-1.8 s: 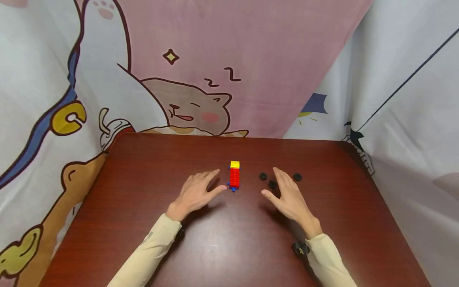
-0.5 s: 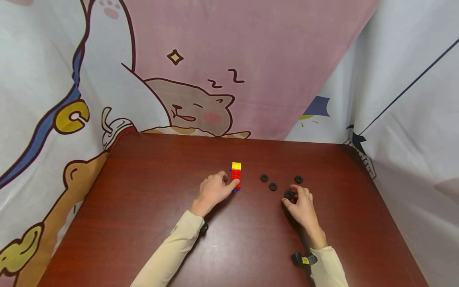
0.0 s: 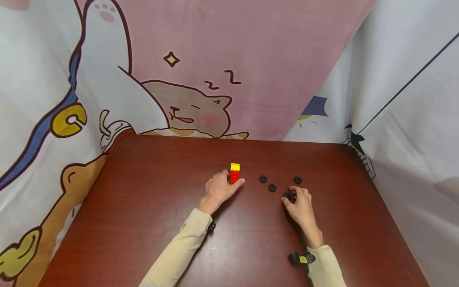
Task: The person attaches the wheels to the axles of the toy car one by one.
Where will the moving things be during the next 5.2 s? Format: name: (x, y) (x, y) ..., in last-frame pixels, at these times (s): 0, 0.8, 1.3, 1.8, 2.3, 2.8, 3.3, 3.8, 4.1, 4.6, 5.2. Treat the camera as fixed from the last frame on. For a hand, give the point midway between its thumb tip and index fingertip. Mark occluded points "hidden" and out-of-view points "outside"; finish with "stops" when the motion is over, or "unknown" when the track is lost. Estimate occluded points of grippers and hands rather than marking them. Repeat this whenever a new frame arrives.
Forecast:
red, yellow and blue toy car: (235, 176) (231, 174) (226, 170) (224, 163) (237, 159) stops
black toy wheel: (288, 195) (283, 187) (273, 178) (266, 173) (258, 167) (250, 166) (243, 168) stops
left hand: (242, 181) (234, 178) (229, 173) (229, 168) (240, 162) (239, 162) (240, 162) (240, 163) (240, 163) (242, 165) (244, 166)
right hand: (293, 194) (287, 186) (276, 177) (268, 172) (261, 167) (253, 166) (245, 168) (243, 169) (243, 169) (249, 165) (248, 166)

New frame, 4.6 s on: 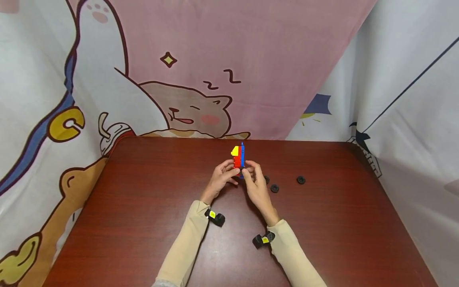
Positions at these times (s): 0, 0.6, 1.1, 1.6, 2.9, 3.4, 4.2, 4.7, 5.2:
right hand: (250, 166) (250, 167) (250, 168) (250, 169) (249, 169) (255, 172) (288, 177) (308, 179) (308, 180)

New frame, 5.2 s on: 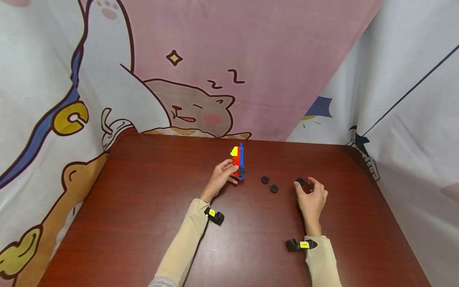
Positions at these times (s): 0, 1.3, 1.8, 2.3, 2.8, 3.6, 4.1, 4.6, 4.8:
black toy wheel: (301, 182) (300, 176) (299, 175) (293, 173) (284, 170) (266, 164) (260, 158) (252, 155) (250, 154)
right hand: (307, 181) (305, 176) (304, 175) (298, 173) (289, 170) (270, 164) (265, 158) (256, 155) (254, 155)

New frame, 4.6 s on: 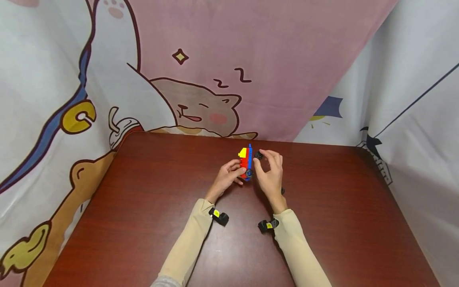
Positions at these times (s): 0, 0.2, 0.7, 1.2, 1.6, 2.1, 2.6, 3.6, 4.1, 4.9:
red, yellow and blue toy car: (246, 163) (247, 163) (248, 166) (246, 169) (240, 174) (241, 176) stops
black toy wheel: (249, 173) (250, 175) (252, 177) (250, 181) (244, 184) (245, 186) stops
black toy wheel: (258, 155) (256, 155) (255, 157) (252, 159) (246, 162) (246, 163) (244, 166) stops
right hand: (262, 156) (260, 156) (259, 157) (255, 160) (249, 163) (252, 162) (249, 162) (252, 166) stops

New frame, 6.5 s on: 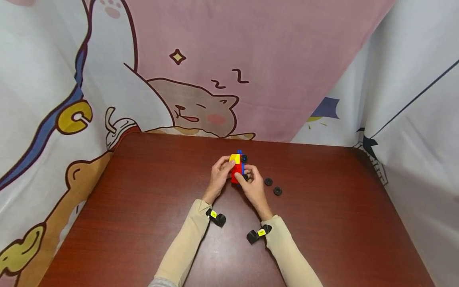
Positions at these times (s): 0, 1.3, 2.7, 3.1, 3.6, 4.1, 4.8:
black toy wheel: (244, 159) (250, 156) hidden (240, 154) (237, 155) stops
right hand: (245, 171) (250, 167) (247, 171) (249, 172) (247, 173) (252, 169) (282, 183)

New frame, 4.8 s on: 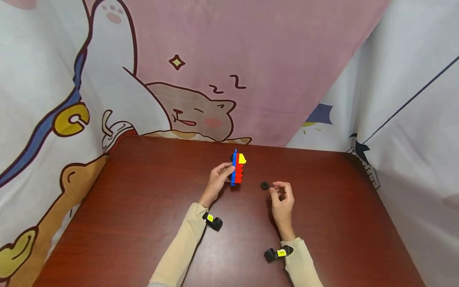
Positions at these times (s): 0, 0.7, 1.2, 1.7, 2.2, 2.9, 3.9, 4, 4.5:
black toy wheel: (274, 194) (274, 194) (276, 193) (281, 187) (277, 185) (260, 181) (240, 180) (238, 180) (235, 179)
right hand: (278, 186) (278, 192) (279, 193) (285, 187) (281, 185) (264, 180) (244, 180) (242, 180) (239, 180)

